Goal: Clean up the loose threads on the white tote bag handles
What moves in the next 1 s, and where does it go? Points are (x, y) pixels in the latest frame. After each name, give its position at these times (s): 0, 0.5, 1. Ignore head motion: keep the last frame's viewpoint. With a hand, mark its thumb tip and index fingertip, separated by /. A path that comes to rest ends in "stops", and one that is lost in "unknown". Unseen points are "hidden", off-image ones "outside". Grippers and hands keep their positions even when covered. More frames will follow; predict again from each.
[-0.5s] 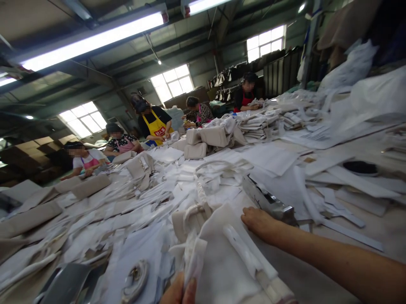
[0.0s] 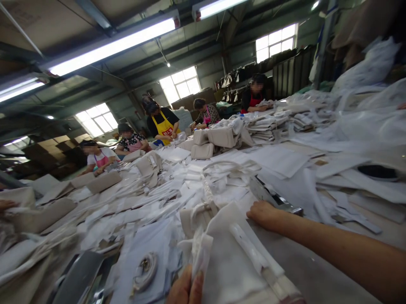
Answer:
strip of clear tape: hidden (236, 202) (200, 252)
right hand: (257, 220)/(254, 222) (244, 209)/(243, 215) (221, 261)/(205, 273)

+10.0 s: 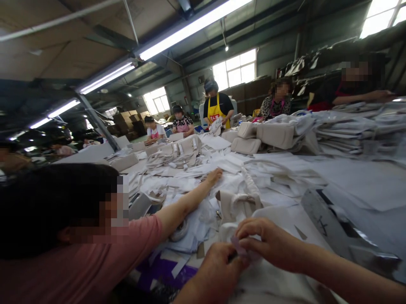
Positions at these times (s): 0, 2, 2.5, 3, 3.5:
white tote bag with foam-wrapped handles: (276, 262) (273, 223) (279, 240) (278, 273) (280, 273)
right hand: (239, 244)/(241, 254) (233, 237)/(241, 236) (233, 258)/(239, 254) (245, 256)/(249, 262) (250, 272)/(253, 277)

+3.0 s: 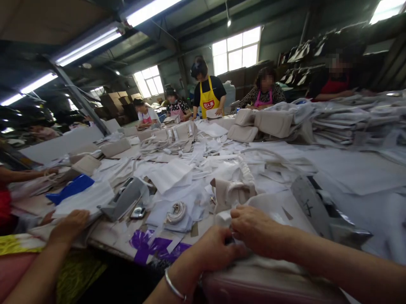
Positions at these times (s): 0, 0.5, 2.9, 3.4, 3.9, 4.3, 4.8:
white tote bag with foam-wrapped handles: (266, 249) (269, 249) hidden (274, 243) (265, 248) stops
right hand: (236, 235)/(240, 240) (241, 249)/(243, 253) (360, 250)/(369, 264) (245, 236)/(254, 247) (234, 234)/(241, 246) (232, 227)/(239, 246) (231, 236)/(241, 248)

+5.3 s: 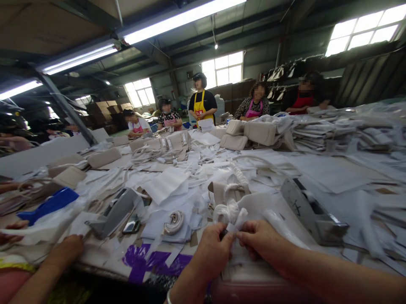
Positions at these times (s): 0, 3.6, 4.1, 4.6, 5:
white tote bag with foam-wrapped handles: (263, 245) hidden (261, 235) (252, 235) (251, 238)
right hand: (235, 234)/(241, 241) (348, 210)/(333, 203) (318, 237)/(307, 226) (296, 247)/(284, 236) (307, 258)/(289, 239)

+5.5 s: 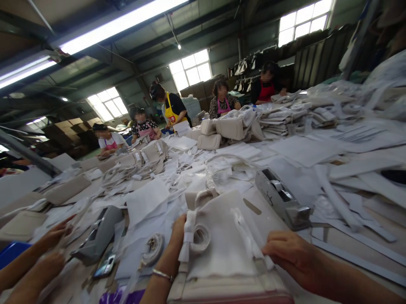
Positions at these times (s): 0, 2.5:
white tote bag with foam-wrapped handles: (223, 249) (223, 218)
left hand: (194, 219)/(194, 221) (204, 176)/(203, 177)
right hand: (269, 253)/(269, 265) (249, 99)/(251, 95)

